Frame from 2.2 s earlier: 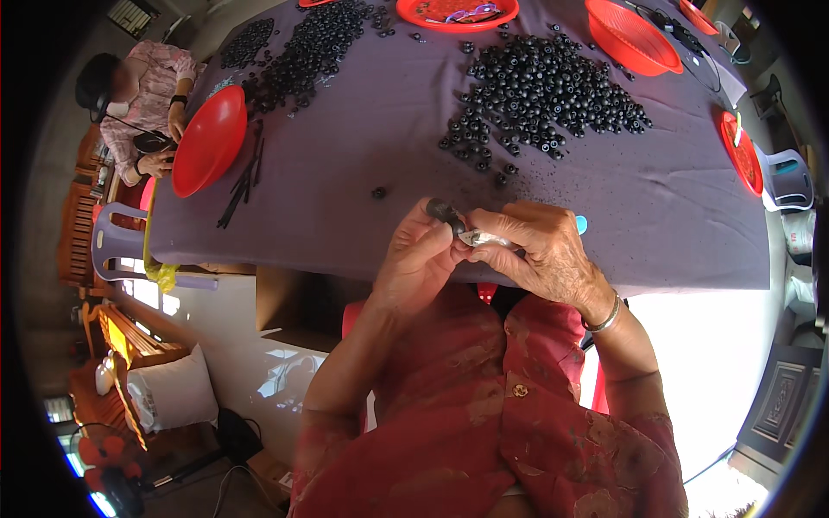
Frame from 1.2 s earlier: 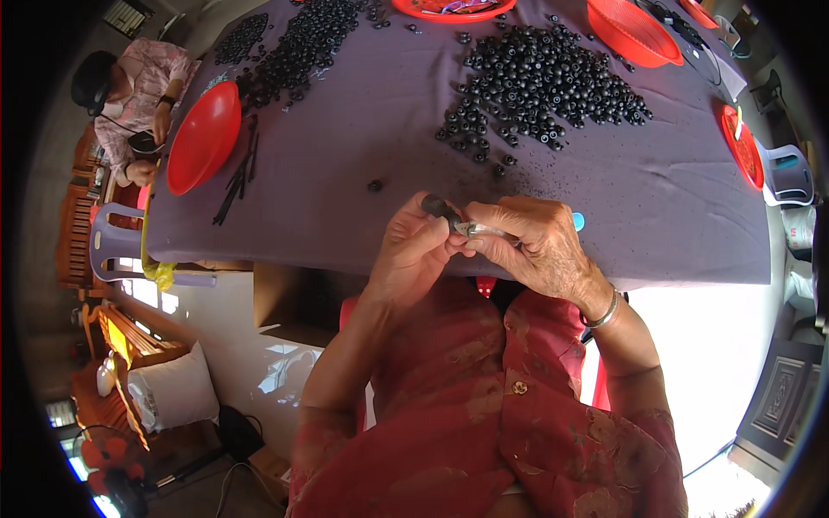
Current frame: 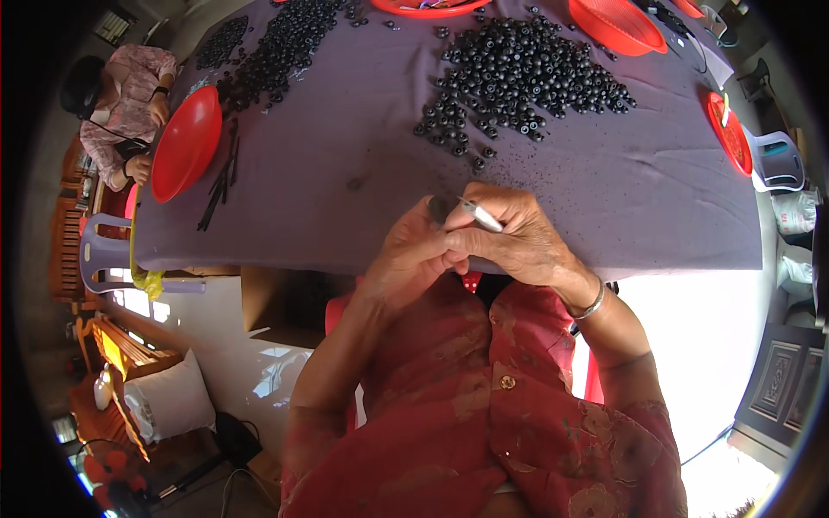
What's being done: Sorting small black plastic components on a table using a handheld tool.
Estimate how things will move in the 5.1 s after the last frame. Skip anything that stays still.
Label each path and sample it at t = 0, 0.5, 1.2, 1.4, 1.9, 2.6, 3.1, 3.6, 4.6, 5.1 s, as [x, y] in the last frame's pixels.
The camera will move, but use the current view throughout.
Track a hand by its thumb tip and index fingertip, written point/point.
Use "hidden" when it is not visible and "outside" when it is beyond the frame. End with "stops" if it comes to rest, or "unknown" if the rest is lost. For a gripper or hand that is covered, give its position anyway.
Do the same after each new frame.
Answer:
white craft knife with blue end: [484, 218] [518, 143] [521, 188] [514, 210] [502, 221] [500, 215] [495, 204] [467, 223] [514, 180] [539, 151]
small black plastic cap: hidden hidden [468, 202] [463, 220] [456, 233] [451, 230] [436, 222] [427, 218] [450, 231] hidden
left hand: [449, 230]/[453, 212] [356, 179]/[349, 176] [438, 203]/[441, 183] [450, 220]/[457, 195] [449, 233]/[454, 207] [444, 227]/[446, 212] [431, 224]/[428, 204] [417, 217]/[417, 199] [446, 228]/[440, 208] [388, 203]/[385, 188]
right hand: [451, 243]/[452, 239] [510, 154]/[508, 140] [474, 217]/[469, 194] [466, 232]/[462, 210] [452, 254]/[455, 227] [458, 229]/[457, 218] [465, 212]/[465, 197] [448, 245]/[455, 214] [480, 204]/[483, 180] [513, 159]/[526, 160]

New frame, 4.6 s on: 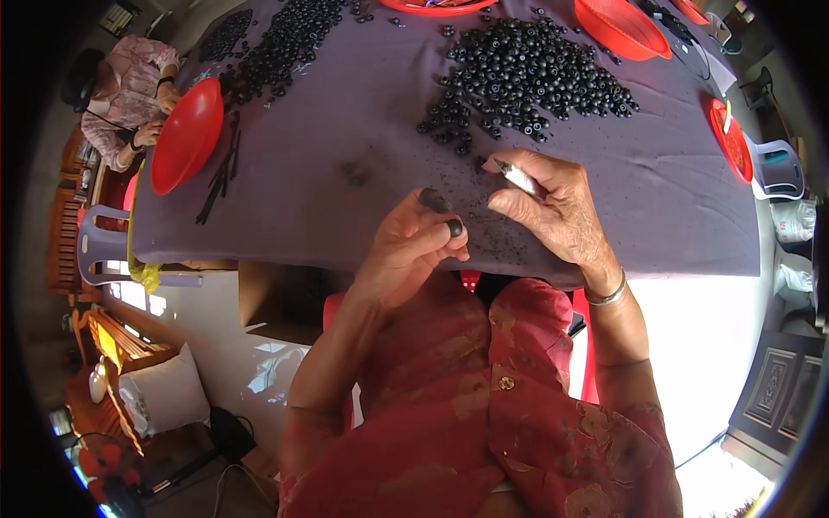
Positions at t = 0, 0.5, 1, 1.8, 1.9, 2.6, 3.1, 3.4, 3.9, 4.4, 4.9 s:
white craft knife with blue end: [521, 179] [545, 152] [499, 154] [512, 204] [515, 205] [528, 221] [525, 221] [520, 193] [484, 237] [482, 231] [509, 233]
small black plastic cap: [455, 228] hidden hidden [316, 191] stops
small black plastic cap: hidden hidden hidden hidden hidden [471, 244] [467, 234] [464, 228] [453, 231] [453, 228] [472, 232]
left hand: [451, 225]/[445, 205] [392, 199]/[390, 184] [345, 173]/[329, 169] [471, 203]/[474, 198] [475, 209]/[477, 204] [479, 223]/[479, 215] [473, 241]/[469, 210] [460, 229]/[453, 201] [446, 229]/[438, 197] [447, 230]/[444, 198] [459, 231]/[461, 206]
right hand: [486, 202]/[489, 178] [519, 159]/[532, 159] [488, 163]/[499, 149] [480, 217]/[483, 205] [477, 227]/[480, 212] [478, 242]/[488, 224] [482, 232]/[481, 237] [485, 201]/[483, 202] [473, 259]/[472, 220] [469, 252]/[470, 218] [476, 248]/[472, 217]

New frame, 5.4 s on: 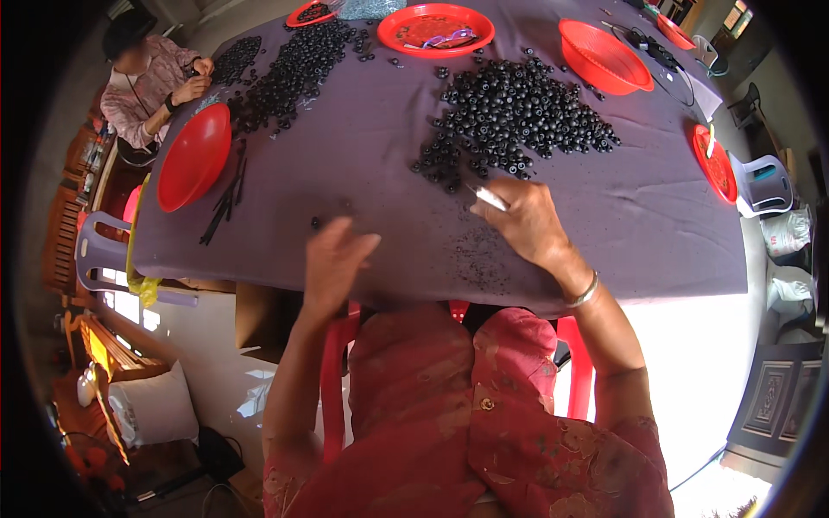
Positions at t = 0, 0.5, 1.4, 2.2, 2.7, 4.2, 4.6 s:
white craft knife with blue end: [492, 199] [454, 191] [484, 260] [490, 246] [461, 256] [480, 240] [452, 173]
small black plastic cap: hidden hidden [452, 258] [449, 267] [432, 251] [443, 269] [393, 240]
left hand: [376, 240]/[371, 234] [342, 215]/[331, 206] [436, 252]/[441, 240] [440, 262]/[448, 241] [422, 250]/[425, 222] [434, 267]/[442, 241] [338, 217]/[332, 211]
right hand: [478, 208]/[484, 203] [452, 205]/[457, 193] [450, 276]/[450, 246] [450, 273]/[451, 266] [452, 276]/[453, 236] [454, 251]/[459, 241] [451, 186]/[462, 177]

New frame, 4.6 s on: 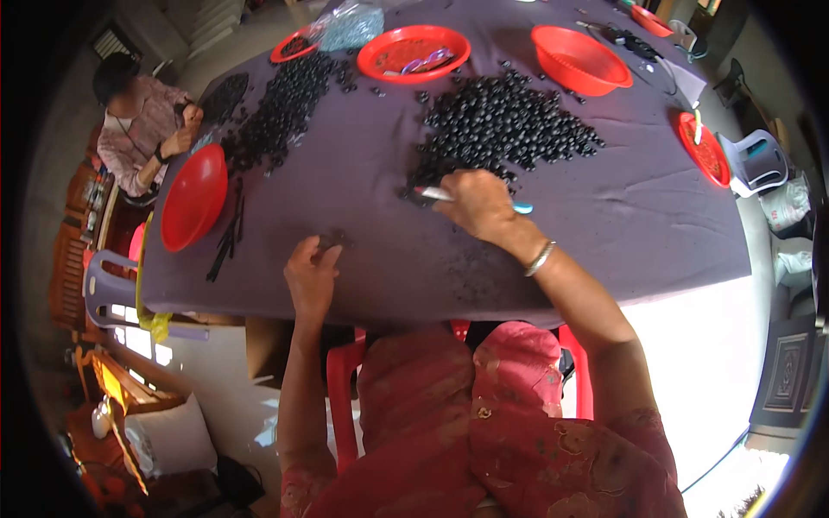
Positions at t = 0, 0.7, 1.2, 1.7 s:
white craft knife with blue end: [442, 194] [462, 265] [477, 252] [473, 248]
small black plastic cap: [383, 268] [329, 240] stops
left hand: [336, 246]/[329, 240] [421, 266]/[428, 254] [437, 275]/[431, 256] [432, 274]/[430, 256]
right hand: [442, 208]/[451, 197] [432, 285]/[432, 260] [444, 277]/[442, 272] [440, 276]/[437, 275]

